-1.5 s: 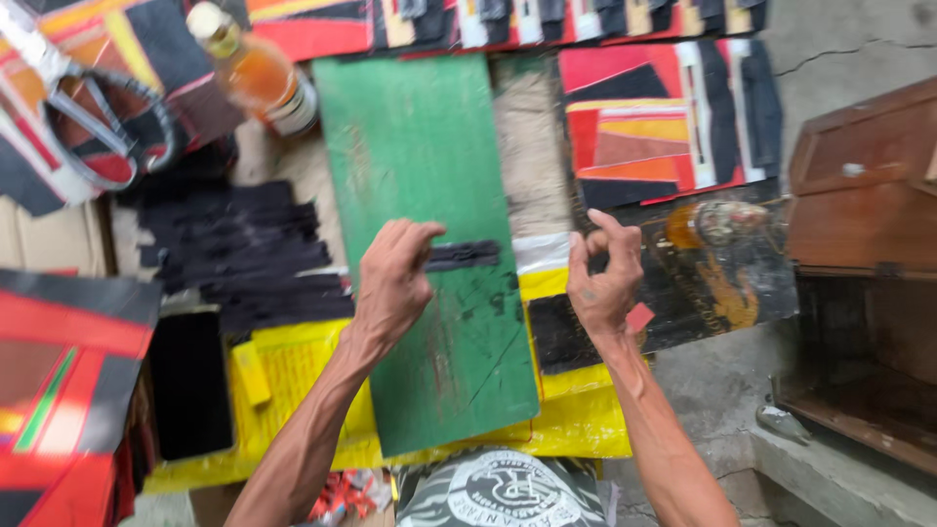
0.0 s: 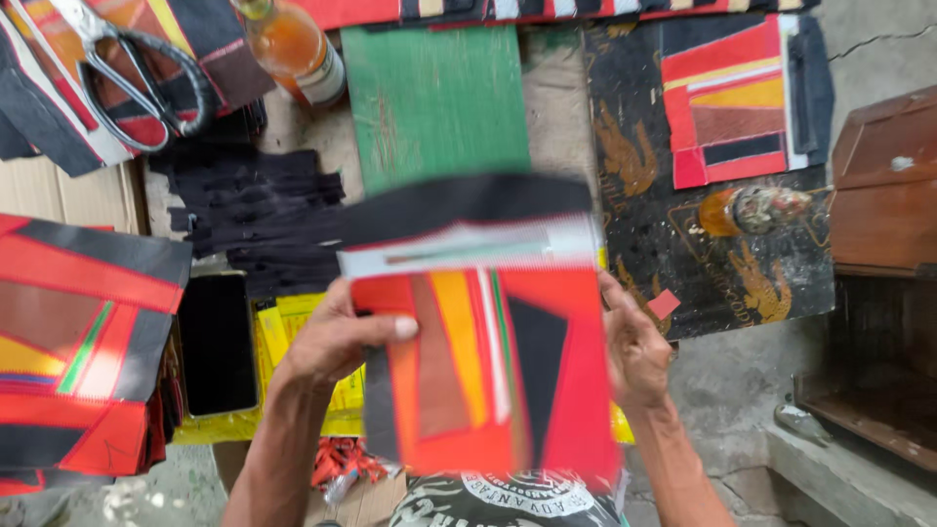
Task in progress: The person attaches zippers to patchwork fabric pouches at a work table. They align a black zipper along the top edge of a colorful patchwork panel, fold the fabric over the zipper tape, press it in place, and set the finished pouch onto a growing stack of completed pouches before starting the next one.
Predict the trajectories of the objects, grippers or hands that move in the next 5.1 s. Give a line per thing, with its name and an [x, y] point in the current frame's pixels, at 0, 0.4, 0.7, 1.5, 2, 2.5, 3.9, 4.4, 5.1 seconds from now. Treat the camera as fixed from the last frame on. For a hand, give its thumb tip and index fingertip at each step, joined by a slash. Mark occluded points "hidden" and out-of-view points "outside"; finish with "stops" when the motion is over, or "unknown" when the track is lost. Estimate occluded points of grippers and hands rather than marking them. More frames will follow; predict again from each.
patchwork panel with white zipper slot: [480, 329] [472, 348] [470, 355] [466, 392] [471, 386] [476, 376] [486, 346] stops
left hand: [412, 325]/[428, 279] [419, 343]/[423, 324] [413, 352]/[420, 341] [411, 395]/[418, 376] [415, 387]/[418, 358] [433, 381]/[430, 357] [439, 351]/[436, 327] unknown
right hand: [625, 301]/[583, 265] [539, 330]/[543, 294] [531, 320]/[540, 285] [534, 322]/[545, 278] [563, 328]/[572, 287] [542, 329]/[555, 285] [537, 298]/[552, 276] [536, 299]/[549, 278] [521, 311]/[524, 306]

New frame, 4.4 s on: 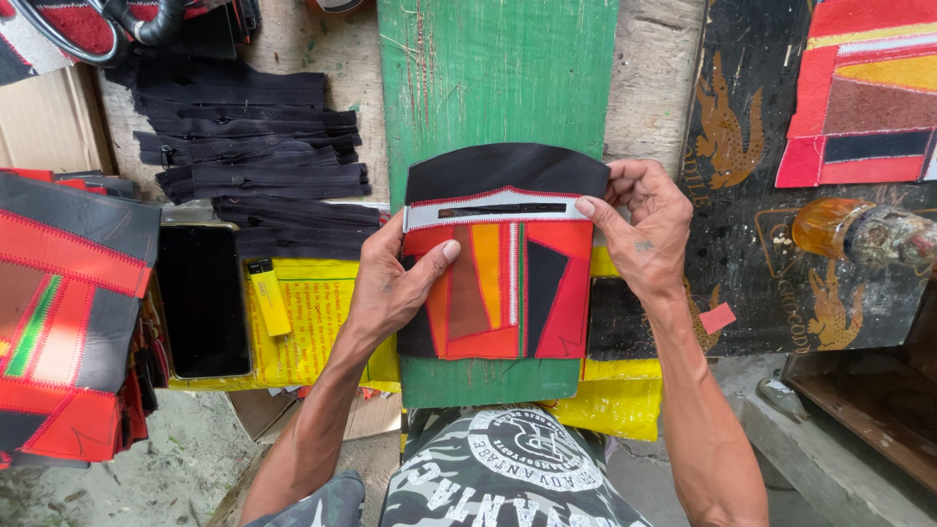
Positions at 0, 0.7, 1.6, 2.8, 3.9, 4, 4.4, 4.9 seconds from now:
black zipper: [503, 130] [503, 130] [503, 130] [497, 171] [500, 169] [501, 169] [502, 166] [509, 161]
patchwork panel with white zipper slot: [501, 253] [498, 255] [501, 252] [496, 225] [499, 224] [500, 225] [501, 221] [507, 219]
right hand: [581, 199]/[602, 175] [563, 210]/[570, 204] [566, 212]/[563, 201] [560, 187]/[551, 168] [544, 193]/[548, 166] [546, 193]/[543, 164] [548, 190]/[543, 158] [555, 191]/[544, 159]

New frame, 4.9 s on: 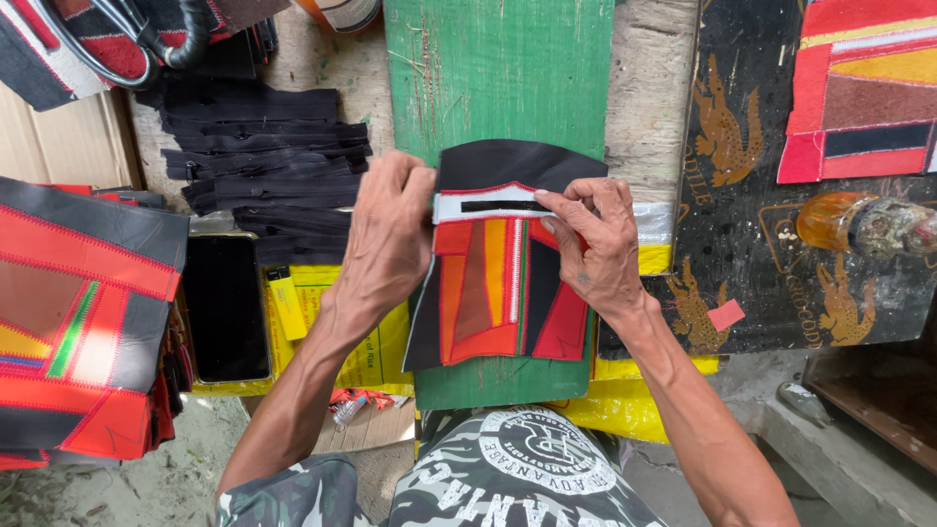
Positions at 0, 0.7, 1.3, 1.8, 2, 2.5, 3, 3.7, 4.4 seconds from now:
black zipper: [502, 205] [500, 202] [499, 207] [500, 208] [500, 209] [501, 209] [499, 209] [481, 203] hidden
left hand: [428, 213]/[432, 187] [444, 208]/[439, 175] [415, 195]/[408, 179] [421, 191]/[432, 169] [420, 193]/[429, 169] [412, 194]/[433, 149] [414, 193]/[434, 140] [415, 187]/[440, 133] [423, 191]/[442, 127]
right hand: [554, 222]/[541, 194] [553, 218]/[538, 193] [535, 222]/[534, 198] [541, 230]/[528, 201] [540, 231]/[527, 203] [525, 224]/[525, 200] [519, 225]/[516, 202] [496, 215]/[493, 195] [472, 209]/[468, 187]

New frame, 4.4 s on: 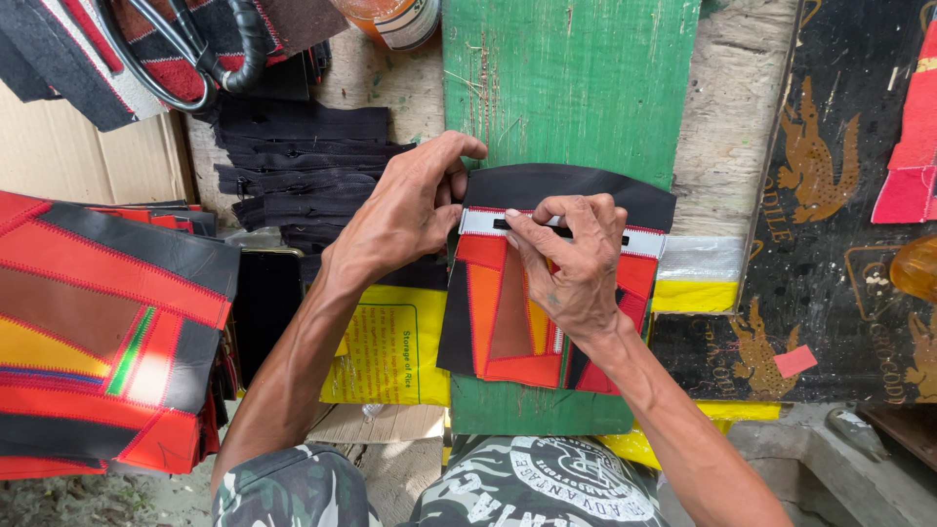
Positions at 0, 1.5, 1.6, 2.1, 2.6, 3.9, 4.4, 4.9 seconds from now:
left hand: [461, 215]/[484, 152] [458, 211]/[486, 150] [459, 212]/[486, 151] [457, 208]/[485, 151] [464, 215]/[485, 155] [478, 213]/[473, 158] [459, 224]/[490, 197] [504, 214]/[489, 180]
right hand: [511, 236]/[508, 215] [510, 236]/[505, 211] [511, 235]/[506, 208] [506, 233]/[500, 212] [505, 232]/[501, 209] [519, 229]/[547, 171] [526, 236]/[556, 176] [536, 236]/[569, 176]

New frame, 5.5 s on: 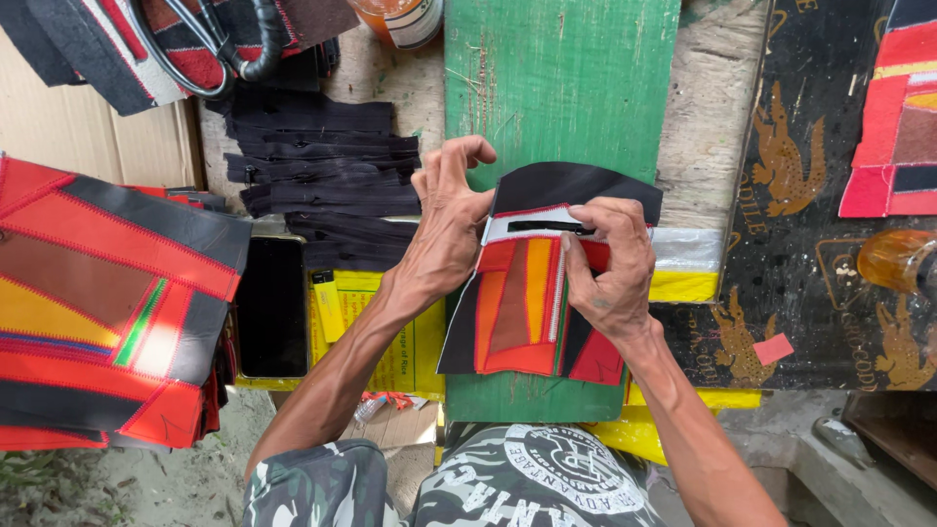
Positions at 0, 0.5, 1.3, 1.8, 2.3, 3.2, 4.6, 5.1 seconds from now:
black zipper: [546, 225] [545, 226] [576, 228] [545, 225] [539, 220] [534, 219] [515, 217] [518, 218]
left hand: [515, 236]/[522, 203] [501, 244]/[501, 215] [503, 234]/[501, 206] [522, 222]/[524, 196] [489, 229]/[486, 207] [472, 215]/[459, 159] [482, 217]/[458, 153] [476, 219]/[461, 150]
right hand: [567, 236]/[577, 211] [562, 235]/[567, 213] [484, 224]/[512, 161] [578, 226]/[585, 211] [565, 234]/[567, 212] [559, 237]/[558, 213] [533, 234]/[521, 212] [514, 232]/[515, 201]

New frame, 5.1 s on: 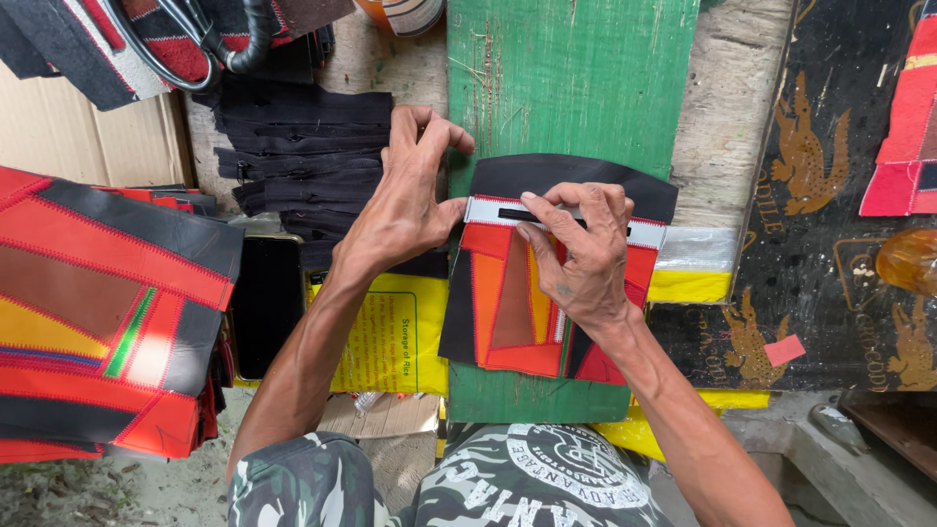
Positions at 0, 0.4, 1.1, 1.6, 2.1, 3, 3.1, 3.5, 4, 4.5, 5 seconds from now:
black zipper: [527, 215] [531, 217] [546, 220] [540, 213] [532, 205] [583, 216] [584, 217] [585, 217] [565, 210] [563, 210] [556, 219]
left hand: [483, 216]/[467, 143] [479, 214]/[467, 142] [478, 214]/[466, 144] [471, 210]/[464, 137] [471, 197]/[500, 176] [550, 227]/[561, 193] [553, 225]/[556, 189] [558, 217]/[561, 184] [490, 212]/[493, 190] [492, 199]/[482, 179] [470, 219]/[474, 198]
right hand: [522, 229]/[524, 198] [543, 222]/[543, 189] [589, 205]/[579, 189] [515, 198]/[501, 184] [580, 228]/[568, 207] [625, 222]/[631, 204] [616, 228]/[621, 210] [609, 227]/[621, 204] [592, 232]/[602, 206] [588, 233]/[598, 205] [585, 245]/[595, 213]

